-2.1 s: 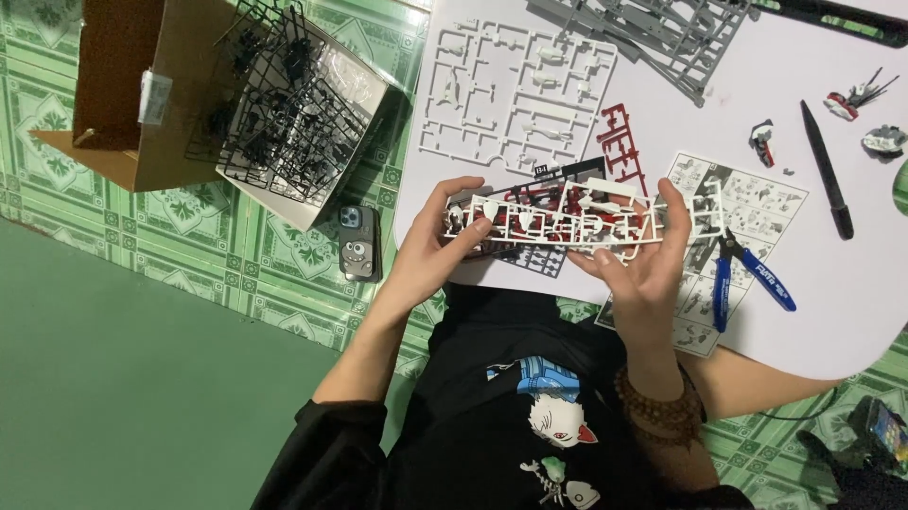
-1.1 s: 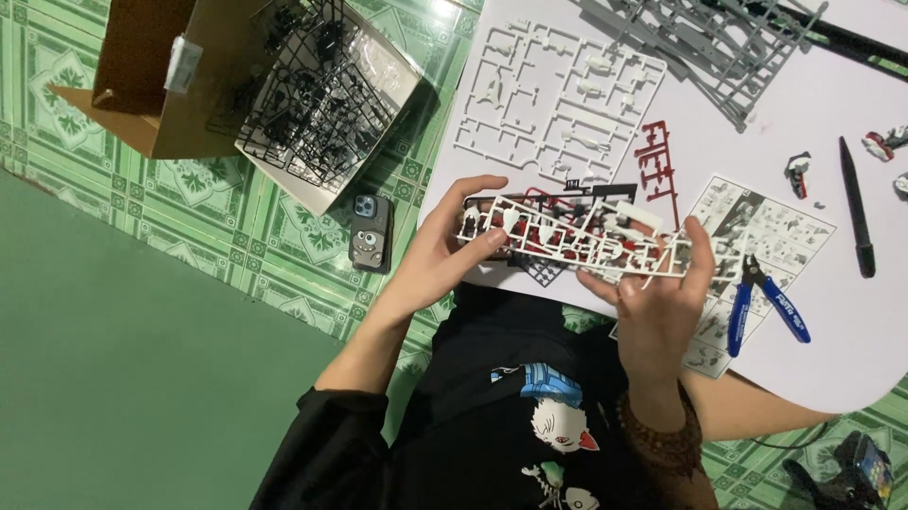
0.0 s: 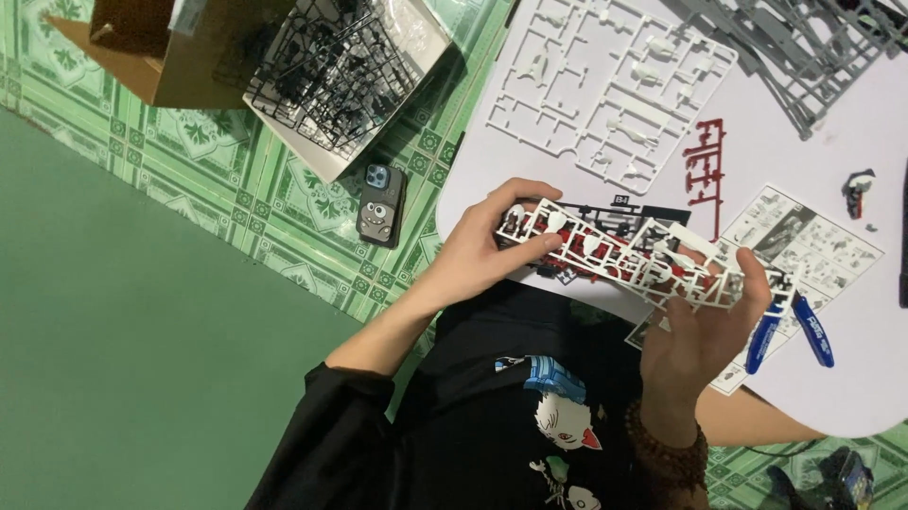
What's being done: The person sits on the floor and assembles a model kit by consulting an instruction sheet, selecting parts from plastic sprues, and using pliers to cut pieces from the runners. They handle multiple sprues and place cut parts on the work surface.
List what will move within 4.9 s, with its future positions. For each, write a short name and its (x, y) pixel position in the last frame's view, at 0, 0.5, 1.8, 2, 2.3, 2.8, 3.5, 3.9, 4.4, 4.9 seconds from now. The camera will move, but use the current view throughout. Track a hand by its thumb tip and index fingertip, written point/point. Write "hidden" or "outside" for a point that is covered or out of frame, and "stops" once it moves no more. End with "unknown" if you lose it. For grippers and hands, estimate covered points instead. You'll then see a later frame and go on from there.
stack of white, red and black sprues: (624, 251) (611, 226) (612, 27) (609, 30) (602, 39) (602, 28) (606, 82) (606, 55) (612, 41) (636, 114)
small grey sprue: (562, 272) (562, 272) (565, 242) (571, 250) (579, 257) (574, 260) (577, 260) (577, 260) (577, 262) (618, 240)
left hand: (552, 244)/(557, 198) (531, 210)/(536, 174) (512, 27)/outside (497, 35)/outside (497, 40)/outside (516, 18)/outside (526, 66)/(529, 14) (520, 48)/outside (524, 29)/outside (570, 83)/outside
right hand: (670, 304)/(741, 252) (663, 279)/(786, 269) (566, 265)/(596, 241) (574, 275)/(600, 248) (583, 282)/(604, 253) (587, 287)/(602, 255) (585, 287)/(603, 253) (585, 285)/(603, 251) (584, 289)/(603, 254) (621, 269)/(657, 233)

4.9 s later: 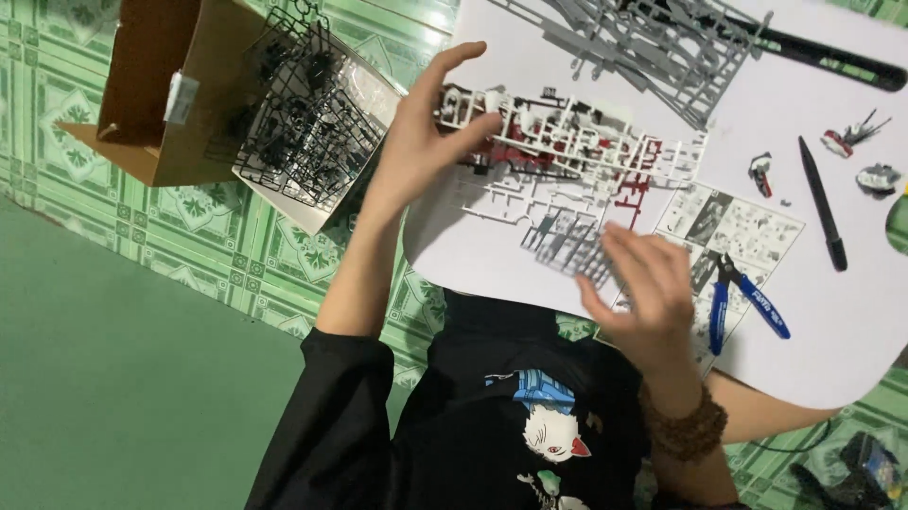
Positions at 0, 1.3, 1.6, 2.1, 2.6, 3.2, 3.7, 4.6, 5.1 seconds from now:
stack of white, red and black sprues: (560, 139) (541, 121) stops
small grey sprue: (570, 246) (580, 118) stops
large black sprue: hidden (293, 128) (258, 122) (589, 140) (654, 176) (695, 179) (649, 199) (595, 105) (579, 103)
left hand: (496, 121)/(479, 47) (246, 128)/(246, 132) (169, 118)/(213, 111) (464, 71)/(502, 98) (563, 117)/(603, 138) (558, 235)/(591, 222) (539, 208)/(544, 129) (483, 120)/(474, 49) (459, 100)/(460, 74)
right hand: (580, 272)/(600, 235) (602, 179)/(607, 141) (596, 199)/(607, 159) (677, 252)/(675, 212) (722, 275)/(732, 244) (778, 283)/(795, 257) (763, 265)/(792, 251) (657, 227)/(670, 189) (639, 224)/(643, 199)

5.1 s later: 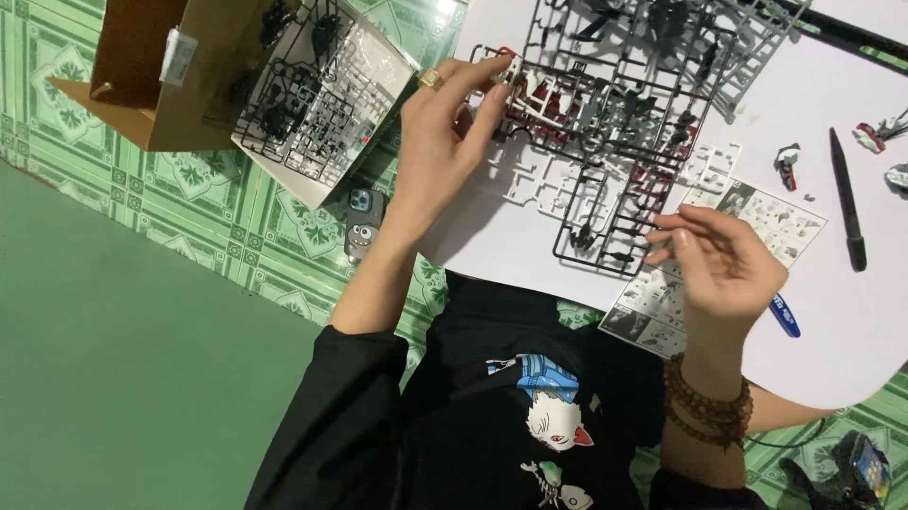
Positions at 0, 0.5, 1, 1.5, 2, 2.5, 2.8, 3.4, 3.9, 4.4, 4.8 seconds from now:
large black sprue: (624, 99) (636, 109) (636, 109) (636, 109) (636, 109) (636, 109) (636, 109) (649, 121) (630, 157) (691, 201) (680, 214)
blue-handled nippers: (780, 312) (780, 312) (780, 312) (780, 312) (780, 312) (780, 312) (780, 312) (780, 312) (780, 312) (778, 310) (791, 381)
left hand: (503, 91)/(506, 62) (424, 82)/(432, 62) (335, 131)/(302, 104) (350, 139)/(301, 94) (342, 135)/(299, 102) (332, 123)/(292, 98) (396, 143)/(404, 143) (586, 202)/(588, 185) (665, 277)/(677, 265) (721, 351)/(740, 324) (731, 382)/(758, 350)
right hand: (679, 233)/(686, 207) (730, 231)/(728, 214) (756, 235)/(753, 223) (741, 246)/(737, 232) (718, 252)/(719, 234) (700, 254)/(702, 231) (678, 243)/(680, 224) (673, 265)/(657, 252) (741, 330)/(802, 308) (761, 322)/(821, 307) (788, 383)/(804, 331)

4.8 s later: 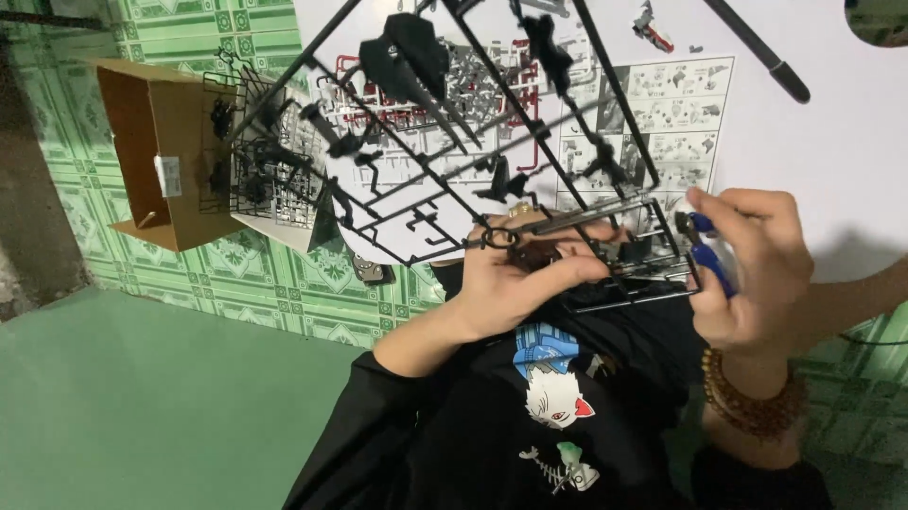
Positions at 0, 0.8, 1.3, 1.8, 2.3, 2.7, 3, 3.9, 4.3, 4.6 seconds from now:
large black sprue: (461, 135) (478, 140) (484, 142) (552, 97) (613, 156) (615, 158) (616, 159) (626, 160) (628, 161) (632, 167)
blue-handled nippers: (707, 248) (687, 259) (685, 267) (710, 257) (681, 284) (679, 284) (682, 285) (680, 287) stops
left hand: (593, 271)/(600, 229) (598, 274)/(613, 238) (598, 286)/(614, 246) (563, 269)/(576, 245) (552, 297)/(583, 270) (552, 300)/(584, 273) (550, 303)/(582, 276) (551, 305)/(583, 282) (554, 312)/(586, 289) (554, 318)/(587, 297)
right hand: (698, 251)/(702, 190) (664, 268)/(682, 212) (678, 250)/(690, 224) (696, 264)/(697, 214) (662, 311)/(645, 259) (664, 312)/(652, 268) (667, 316)/(661, 279) (659, 321)/(649, 280) (661, 327)/(665, 296) (673, 337)/(665, 293)

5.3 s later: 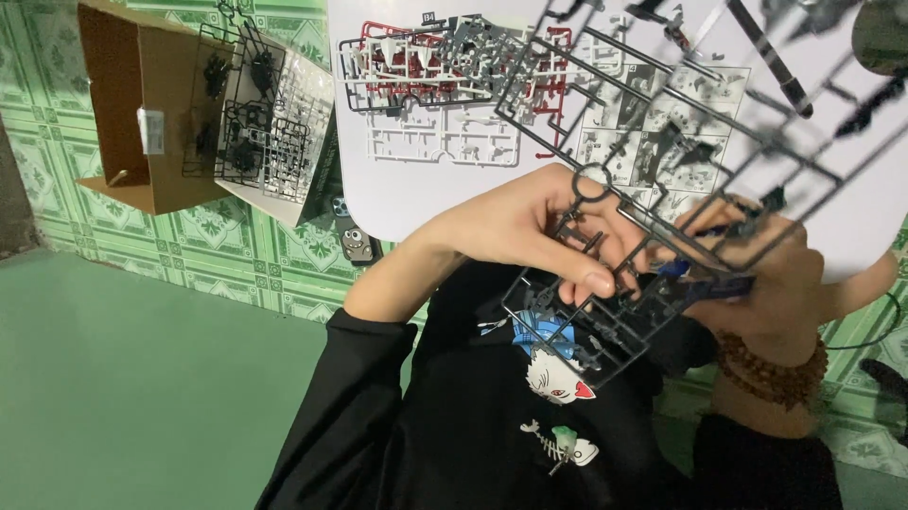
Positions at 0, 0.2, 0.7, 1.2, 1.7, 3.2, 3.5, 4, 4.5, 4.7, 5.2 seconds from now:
large black sprue: (681, 142) (602, 110) (580, 133) (587, 133) (580, 142) (538, 136) (528, 145) (519, 163) (526, 149) (520, 114) (570, 100)
blue-handled nippers: (702, 276) (714, 246) (727, 235) (720, 240) (715, 245) (763, 292) (768, 280) (762, 266) (758, 252) (790, 257) (811, 244)
left hand: (602, 292)/(634, 269) (619, 264)/(653, 218) (663, 249)/(672, 215) (680, 251)/(681, 228) (681, 257)/(685, 232) (663, 229)/(687, 210) (665, 231)/(693, 212) (673, 228)/(692, 203) (670, 212)/(685, 177) (654, 196)/(675, 169) (648, 203)/(679, 199)
right hand: (676, 309)/(676, 254) (685, 271)/(694, 206) (686, 274)/(704, 235) (669, 246)/(716, 229) (675, 245)/(719, 269) (725, 277)/(811, 244) (745, 269)/(810, 231) (780, 262)/(798, 220) (802, 248)/(800, 214) (772, 257)/(833, 202) (745, 249)/(784, 202)

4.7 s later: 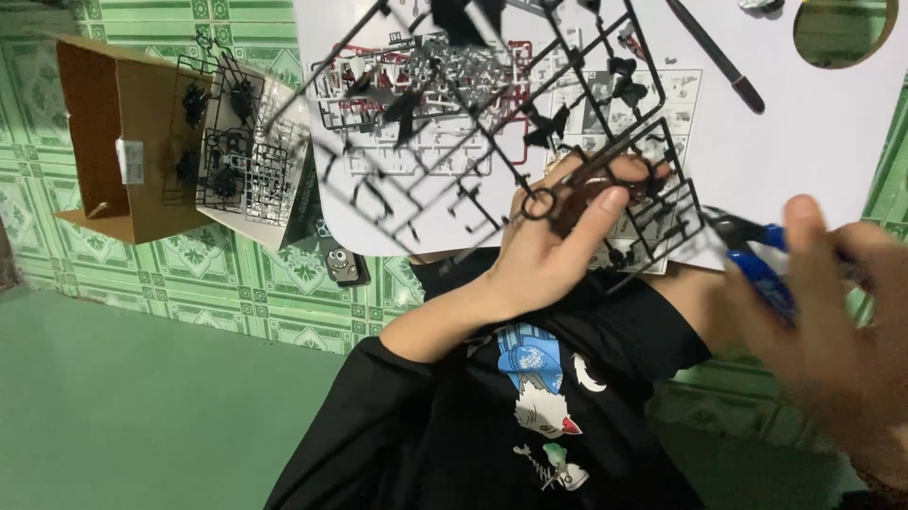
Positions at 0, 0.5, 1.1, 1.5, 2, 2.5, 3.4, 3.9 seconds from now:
large black sprue: (490, 127) (536, 112) (530, 121) (539, 138) (544, 146) (399, 91) (229, 141) (256, 138)
blue-handled nippers: (755, 252) (774, 238) (766, 249) (729, 237) (723, 223) (778, 201) (640, 168) (659, 178)
small black model part: hidden hidden hidden (660, 215) (650, 221) (624, 179) (624, 179) hidden
left hand: (622, 200)/(641, 173) (618, 207)/(647, 202) (634, 211)/(655, 197) (637, 217)/(662, 198) (632, 223)/(650, 207) (517, 175)/(514, 150) (275, 181)/(289, 168) (311, 184)/(323, 170)
right hand: (745, 253)/(796, 197) (717, 247)/(750, 200) (696, 218)/(799, 215) (680, 199)/(732, 202) (658, 222)/(701, 188) (746, 187)/(780, 153) (665, 167)/(685, 131) (453, 125)/(450, 35)

